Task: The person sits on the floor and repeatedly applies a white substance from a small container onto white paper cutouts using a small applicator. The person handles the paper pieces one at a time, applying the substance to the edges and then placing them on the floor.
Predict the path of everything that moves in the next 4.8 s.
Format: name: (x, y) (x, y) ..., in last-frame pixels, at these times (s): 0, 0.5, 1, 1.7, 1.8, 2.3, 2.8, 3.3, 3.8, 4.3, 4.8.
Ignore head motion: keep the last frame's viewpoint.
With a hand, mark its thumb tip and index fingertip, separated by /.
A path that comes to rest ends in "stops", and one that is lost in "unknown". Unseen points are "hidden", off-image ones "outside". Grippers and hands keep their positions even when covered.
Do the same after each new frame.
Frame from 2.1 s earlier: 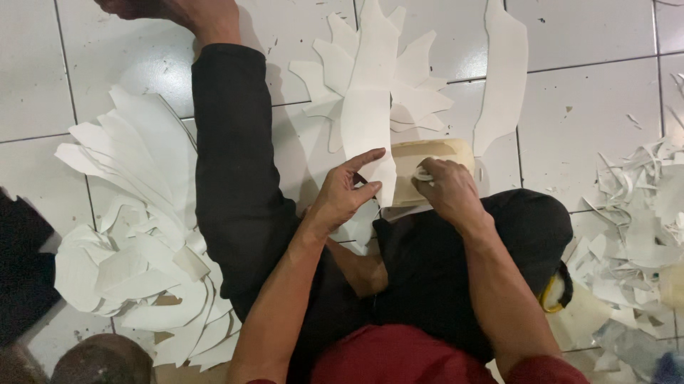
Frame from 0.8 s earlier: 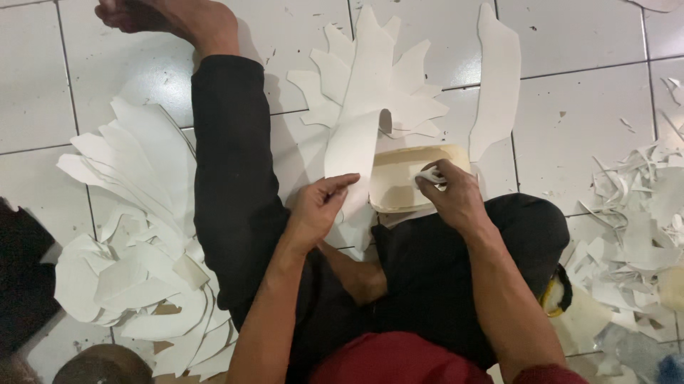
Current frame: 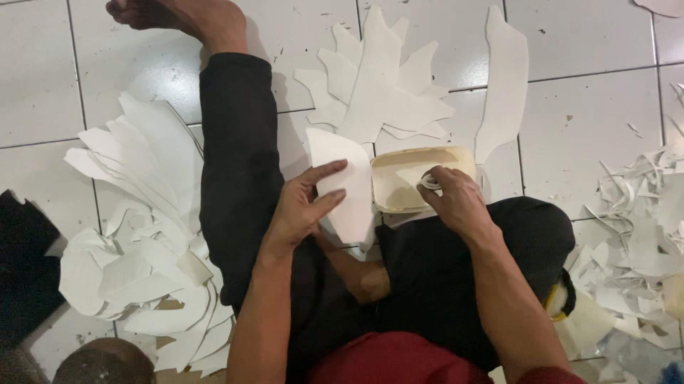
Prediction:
small folded white applicator: (430, 182) (432, 185) (434, 177) (421, 176) (429, 171) (425, 184) (425, 175) (434, 175) (448, 175) (528, 165) (520, 160)
long white paper cutout: (344, 183) (344, 173) (365, 194) (371, 203) (368, 205) (367, 207) (369, 212) (372, 213) (380, 220) (418, 210) (303, 77)
left hand: (345, 196)/(343, 163) (346, 167)/(349, 145) (380, 176)/(385, 155) (390, 191)/(399, 164) (386, 186)/(393, 162) (388, 185)/(388, 162) (390, 192)/(398, 173) (390, 197)/(400, 173) (387, 209)/(397, 188) (339, 213)/(335, 185) (286, 72)/(277, 57)
right hand: (421, 192)/(429, 182) (421, 191)/(426, 179) (428, 180)/(435, 170) (410, 180)/(418, 170) (421, 173)/(430, 163) (418, 191)/(422, 180) (416, 179)/(421, 168) (421, 177)/(431, 166) (435, 174)/(443, 166) (522, 161)/(527, 160) (514, 156)/(518, 157)

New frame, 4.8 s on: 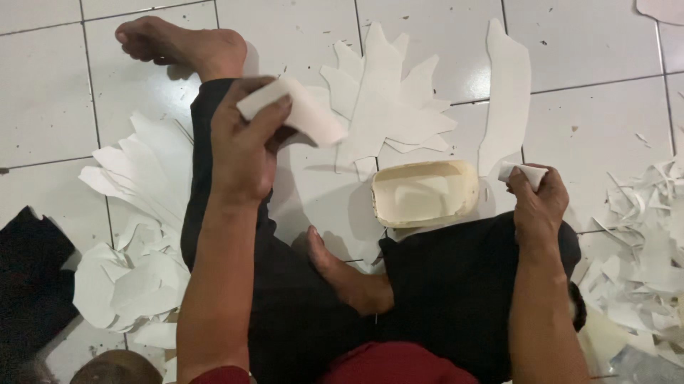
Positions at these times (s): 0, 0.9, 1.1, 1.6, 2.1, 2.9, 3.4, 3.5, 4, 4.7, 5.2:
small folded white applicator: (523, 174) (517, 167) (517, 169) (512, 167) (511, 167) (508, 166) stops
long white paper cutout: (299, 109) (284, 79) (280, 80) (266, 76) stops
long white paper cutout: (376, 96) (376, 96) (376, 96) (373, 94) (370, 66) (285, 69) (273, 75) (268, 74) (261, 50) stops
long white paper cutout: (411, 123) (411, 123) (411, 123) (411, 123) (411, 123) (411, 123) (411, 123) (411, 123) (411, 123) (392, 111) (317, 79)
left hand: (285, 100)/(276, 85) (283, 141)/(273, 137) (274, 140)/(262, 135) (349, 155)/(339, 147) (340, 101)/(341, 98) (284, 122)/(282, 112) (287, 150)/(278, 144) (287, 152)/(281, 148) (328, 134)/(341, 105) (372, 109)/(381, 108) (301, 99)/(300, 96)
right hand: (517, 170)/(521, 171) (510, 164)/(515, 163) (510, 165)/(514, 164) (504, 162)/(508, 163) (503, 163)/(507, 164) (502, 163)/(505, 163) stops

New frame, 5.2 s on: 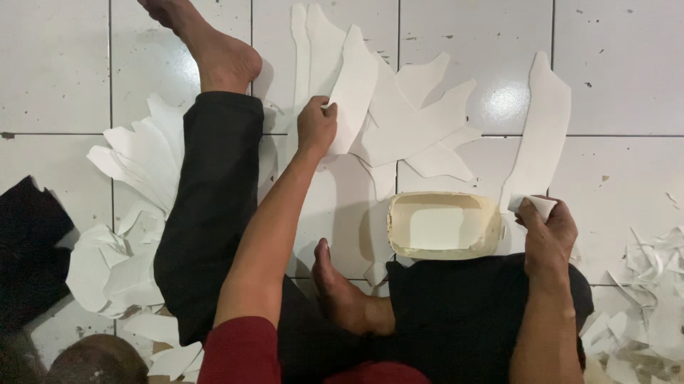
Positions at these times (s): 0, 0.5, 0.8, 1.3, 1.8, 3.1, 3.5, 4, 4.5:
long white paper cutout: (354, 91) (341, 80) (341, 78) (334, 84) stops
long white paper cutout: (411, 130) (411, 130) (411, 130) (417, 127) (412, 92) (352, 87) stops
long white paper cutout: (388, 94) (388, 94) (388, 94) (388, 94) (388, 94) (388, 94) (412, 118) (413, 114) (482, 130)
left hand: (331, 105)/(329, 100) (318, 106)/(320, 98) (319, 100)/(317, 93) (380, 149)/(374, 134) (376, 114)/(375, 109) (386, 138)/(393, 118) (406, 147)/(421, 135) (416, 137)/(428, 135) (427, 128)/(454, 126)

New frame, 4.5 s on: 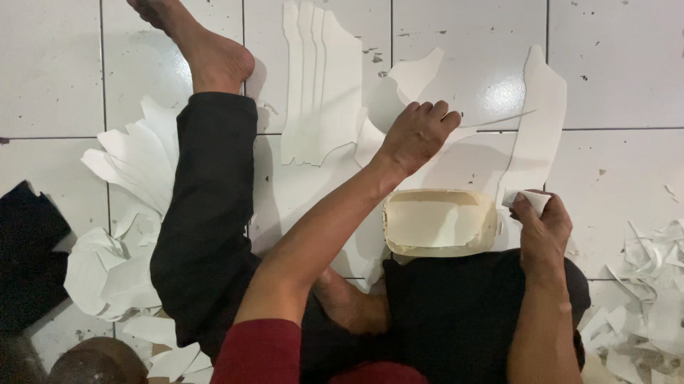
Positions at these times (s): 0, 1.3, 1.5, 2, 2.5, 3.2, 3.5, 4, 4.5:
long white paper cutout: (465, 126) (352, 81) (354, 81) (338, 84) stops
long white paper cutout: (411, 79) (411, 79) (411, 79) (393, 110) (395, 98) (424, 120) (370, 89) (362, 85) (360, 92)
left hand: (420, 124)/(446, 122) (337, 113)/(338, 103) (337, 114)/(339, 103) (385, 156)/(386, 137) (370, 154)/(393, 129) (397, 102)/(404, 97) (362, 64)/(339, 43) (358, 143)/(342, 129) (339, 138)/(331, 127)

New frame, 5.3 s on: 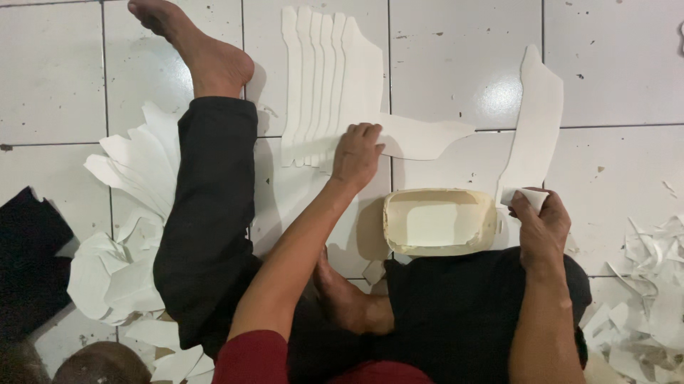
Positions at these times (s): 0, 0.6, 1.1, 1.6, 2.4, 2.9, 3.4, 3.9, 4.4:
small folded white applicator: (527, 198) (527, 198) (526, 198) (527, 197) (526, 197) (525, 198) (567, 198) (568, 196) (579, 200)
long white paper cutout: (411, 137) (419, 138) (423, 140) (510, 76) (371, 95) (371, 93) (362, 96) stops
left hand: (381, 145)/(379, 132) (392, 142)/(404, 128) (392, 143)/(402, 131) (445, 111)/(471, 93) (344, 132)/(360, 111) (344, 128)/(355, 108) (477, 146)/(467, 138) (509, 151)/(502, 135) (520, 158)/(505, 138)
right hand: (518, 194)/(522, 193) (518, 194)/(522, 193) (518, 195)/(522, 193) (518, 193)/(523, 192) (517, 192)/(522, 192) (516, 193)/(520, 192) (562, 193)/(567, 194) (563, 190)/(566, 192) (578, 194)/(578, 196)

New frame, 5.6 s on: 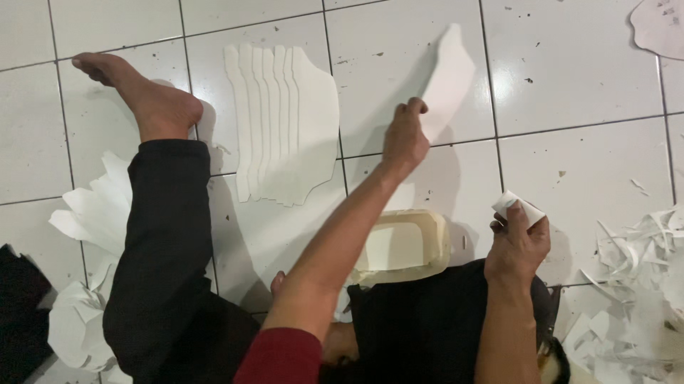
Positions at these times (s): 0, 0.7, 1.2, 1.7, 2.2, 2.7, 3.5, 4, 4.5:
small folded white applicator: (519, 209) (513, 208) (508, 206) (500, 211) (491, 220) (489, 227) (484, 221) (481, 226) (411, 253)
long white paper cutout: (446, 87) (331, 117) (327, 114) (326, 125) stops
long white paper cutout: hidden hidden hidden hidden hidden hidden (116, 245) (150, 216) (123, 271)
left hand: (417, 130)/(423, 111) (325, 159)/(323, 141) (316, 157)/(318, 141) (278, 187)/(279, 175) (166, 268)/(163, 272) (187, 271)/(186, 266) (150, 293)/(147, 284) (170, 269)/(158, 273) (189, 319)/(179, 314)
right hand: (515, 203)/(522, 206) (503, 205)/(512, 204) (507, 202)/(507, 205) (496, 206)/(497, 209) (486, 215)/(490, 217) (483, 224)/(488, 224) (478, 214)/(484, 217) (472, 222)/(484, 219) (397, 258)/(405, 251)

